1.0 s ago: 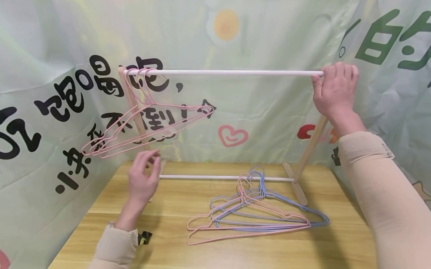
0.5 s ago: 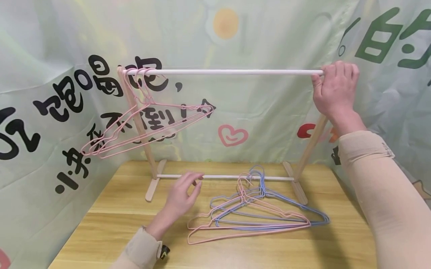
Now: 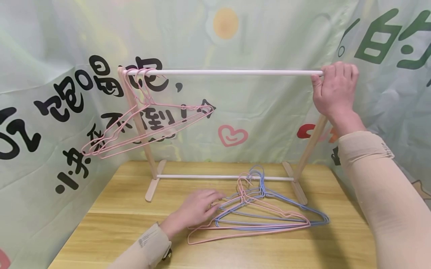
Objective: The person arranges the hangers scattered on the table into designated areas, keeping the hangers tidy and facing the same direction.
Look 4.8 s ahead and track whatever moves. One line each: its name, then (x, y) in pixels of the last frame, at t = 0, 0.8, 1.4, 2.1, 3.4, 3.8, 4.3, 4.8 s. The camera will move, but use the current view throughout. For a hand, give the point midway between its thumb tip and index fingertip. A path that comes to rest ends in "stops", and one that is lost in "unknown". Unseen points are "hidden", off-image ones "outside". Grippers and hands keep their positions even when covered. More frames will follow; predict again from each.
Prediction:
pink wire hanger: (247, 218) (247, 218) (246, 212) (244, 204) (202, 140) (183, 123) (162, 117) (157, 118)
left hand: (227, 202) (228, 217) (226, 209) (222, 198) (176, 150) (157, 133) (138, 123) (134, 122)

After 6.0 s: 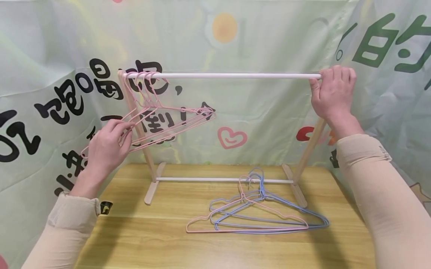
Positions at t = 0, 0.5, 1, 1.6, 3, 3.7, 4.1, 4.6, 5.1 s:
pink wire hanger: (245, 214) (245, 214) (245, 214) (245, 214) (246, 216) (246, 216) (245, 213) (243, 204) (229, 176)
left hand: (133, 128) (136, 136) (166, 160) (201, 184) (218, 216) (217, 212) (217, 208) (214, 200) (196, 180)

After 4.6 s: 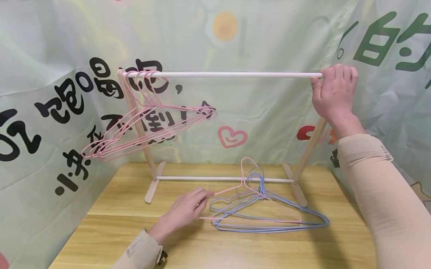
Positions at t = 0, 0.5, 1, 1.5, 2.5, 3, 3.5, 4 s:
pink wire hanger: (243, 203) (229, 175) (200, 140) (172, 119) (164, 125) stops
left hand: (214, 198) (196, 179) (164, 154) (138, 134) (138, 137) (136, 137) (124, 116) (123, 90)

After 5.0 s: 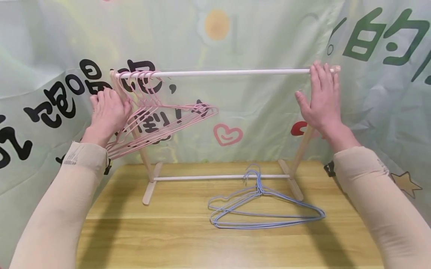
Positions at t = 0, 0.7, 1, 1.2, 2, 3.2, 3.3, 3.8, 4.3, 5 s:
blue wire hanger: (263, 208) (263, 208) (263, 208) (263, 208) (264, 209) (265, 192) (266, 189) (276, 175) (293, 152) (316, 115)

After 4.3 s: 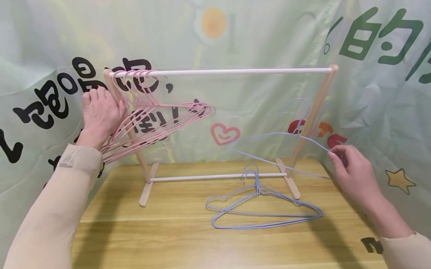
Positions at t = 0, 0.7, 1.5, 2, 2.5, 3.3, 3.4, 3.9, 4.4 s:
blue wire hanger: (291, 151) (314, 114) (315, 120) (314, 123) stops
right hand: (337, 155) (365, 116) (364, 120) (357, 126) (354, 124) (323, 143) (316, 151) (288, 188) (286, 206)

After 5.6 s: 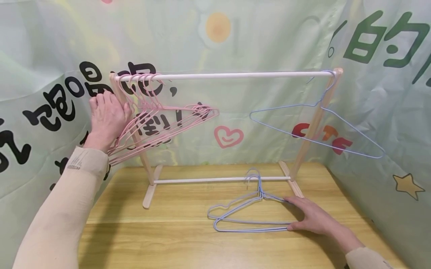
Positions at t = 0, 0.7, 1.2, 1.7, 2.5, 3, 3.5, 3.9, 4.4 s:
blue notched wire hanger: hidden (260, 209) (260, 211) (259, 214) (259, 213) (260, 211) (263, 192) (268, 178) (298, 142)

